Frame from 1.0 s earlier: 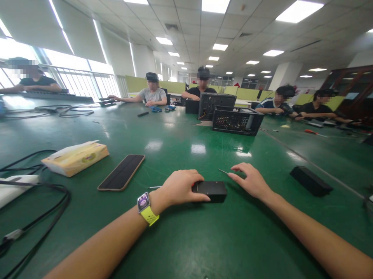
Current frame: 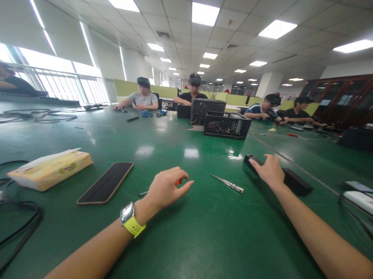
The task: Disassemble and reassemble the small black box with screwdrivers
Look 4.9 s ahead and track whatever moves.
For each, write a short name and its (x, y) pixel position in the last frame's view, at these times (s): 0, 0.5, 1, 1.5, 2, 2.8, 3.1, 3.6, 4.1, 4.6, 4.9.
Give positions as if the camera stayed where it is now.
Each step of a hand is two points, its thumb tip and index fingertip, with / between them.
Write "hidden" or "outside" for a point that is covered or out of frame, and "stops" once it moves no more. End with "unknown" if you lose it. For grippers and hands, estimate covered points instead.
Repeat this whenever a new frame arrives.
small black box: (254, 164) (264, 161) stops
small black box: (297, 181) (297, 181) (262, 188) (213, 198) (215, 199) (215, 198) (212, 201) (211, 202) (215, 204) (205, 205) (205, 205)
orange and black screwdriver: (178, 182) (178, 182) (177, 184) (152, 197) (156, 199) (157, 201) (186, 197) (182, 196) (177, 164) (201, 166) (202, 164)
left hand: (192, 182)/(187, 182) (190, 182)/(186, 183) (190, 184)/(186, 184) (201, 208)/(198, 189) (205, 206)/(203, 190) (204, 204)/(204, 192) (200, 208)/(198, 195) (198, 211)/(197, 195) (185, 168)/(188, 160) (211, 149)/(205, 144) (209, 145)/(203, 142)

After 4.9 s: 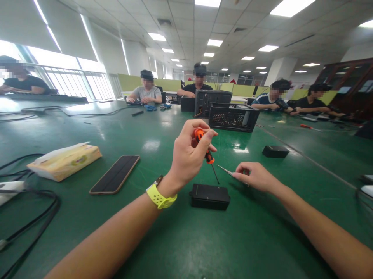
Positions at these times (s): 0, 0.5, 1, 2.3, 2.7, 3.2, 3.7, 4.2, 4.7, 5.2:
orange and black screwdriver: (207, 154) (214, 161) (217, 163) (220, 160) (222, 160) (218, 159) (215, 157) (210, 162) stops
left hand: (214, 134)/(208, 131) (224, 149)/(220, 146) (232, 157)/(227, 148) (229, 153)/(228, 142) (230, 157)/(229, 143) (228, 158)/(226, 145) (217, 149)/(220, 135) (214, 152)/(217, 142) stops
right hand: (233, 176)/(237, 178) (227, 204)/(223, 186) (223, 203)/(223, 190) stops

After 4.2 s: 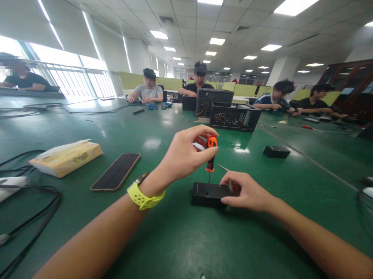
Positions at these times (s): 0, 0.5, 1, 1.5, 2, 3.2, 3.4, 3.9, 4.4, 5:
left hand: (215, 149)/(218, 140) (215, 150)/(218, 140) (215, 150)/(218, 140) (218, 152)/(220, 141) (222, 151)/(219, 144) (224, 151)/(222, 144) (217, 150)/(223, 140) (221, 152)/(220, 143) (223, 151)/(222, 145) (219, 152)/(222, 142)

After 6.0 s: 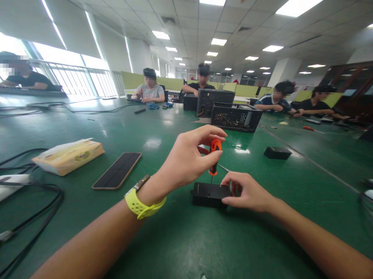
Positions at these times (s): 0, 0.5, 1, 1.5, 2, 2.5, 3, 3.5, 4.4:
small black box: (211, 195) (211, 195) (210, 196) (211, 196) (212, 193) (211, 195) (205, 185) (205, 186) (204, 188)
orange and black screwdriver: (214, 164) (215, 166) (213, 161) (213, 151) (189, 182) (191, 186) (185, 178) (185, 179) (183, 181)
thin clear-handled screwdriver: (227, 170) (227, 170) (227, 170) (227, 170) (227, 170) (234, 172) (238, 170) (246, 170) (238, 175)
left hand: (219, 153)/(227, 139) (226, 155)/(230, 148) (223, 157)/(229, 151) (216, 156)/(233, 152) (205, 206)/(205, 178) (206, 204)/(203, 186) (199, 191)/(197, 177) (199, 193)/(197, 178) (199, 195)/(196, 181)
right hand: (224, 202)/(224, 190) (223, 202)/(224, 190) (223, 202)/(224, 190) (223, 201)/(224, 189) (224, 202)/(224, 189) (234, 178)/(236, 174) (245, 172)/(245, 173) (255, 154)/(254, 163) (241, 162)/(242, 170)

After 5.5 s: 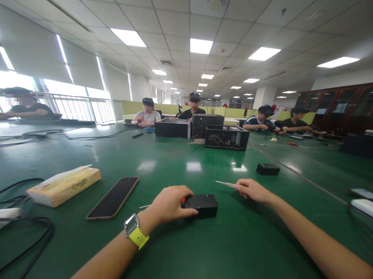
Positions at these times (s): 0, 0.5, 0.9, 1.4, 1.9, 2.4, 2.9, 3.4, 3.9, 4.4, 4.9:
small black box: (268, 169) (268, 169) (268, 169) (268, 169) (268, 169) (263, 170) (259, 170) (228, 173) (232, 176) (205, 210) (205, 212)
small black box: (201, 205) (202, 205) (211, 199) (261, 178) (264, 181) (258, 183) stops
thin clear-handled screwdriver: (232, 185) (217, 192) stops
left hand: (197, 214)/(192, 199) (198, 216)/(193, 200) (198, 214)/(196, 188) (198, 214)/(194, 196) (199, 216)/(194, 201) (198, 219)/(193, 204) (198, 218)/(193, 205) (198, 216)/(193, 205) (197, 215)/(193, 206) (199, 219)/(194, 196) (200, 220)/(194, 207)
right hand: (233, 187)/(237, 194) (211, 207)/(208, 187) (216, 201)/(215, 190) (276, 177)/(279, 174) (272, 175)/(276, 174) (264, 172)/(268, 166) (255, 170)/(256, 168) (227, 177)/(228, 167) (229, 179)/(231, 171) (200, 221)/(202, 204) (214, 222)/(210, 207)

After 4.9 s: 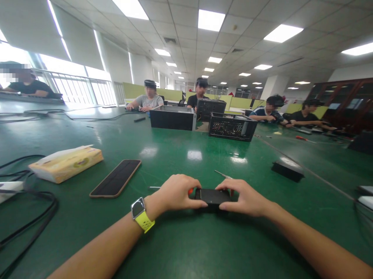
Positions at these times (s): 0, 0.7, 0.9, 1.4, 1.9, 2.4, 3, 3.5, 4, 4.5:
orange and black screwdriver: (190, 191) (190, 187) (190, 156) (218, 158) (221, 161) (222, 163) (225, 164) stops
left hand: (206, 207)/(200, 192) (204, 196)/(202, 183) (195, 163)/(204, 154) (233, 146)/(221, 144) (234, 153)/(222, 149) (234, 156)/(222, 151) (236, 159)/(228, 149) (225, 155)/(235, 147) (236, 156)/(233, 148) (231, 156)/(238, 147)

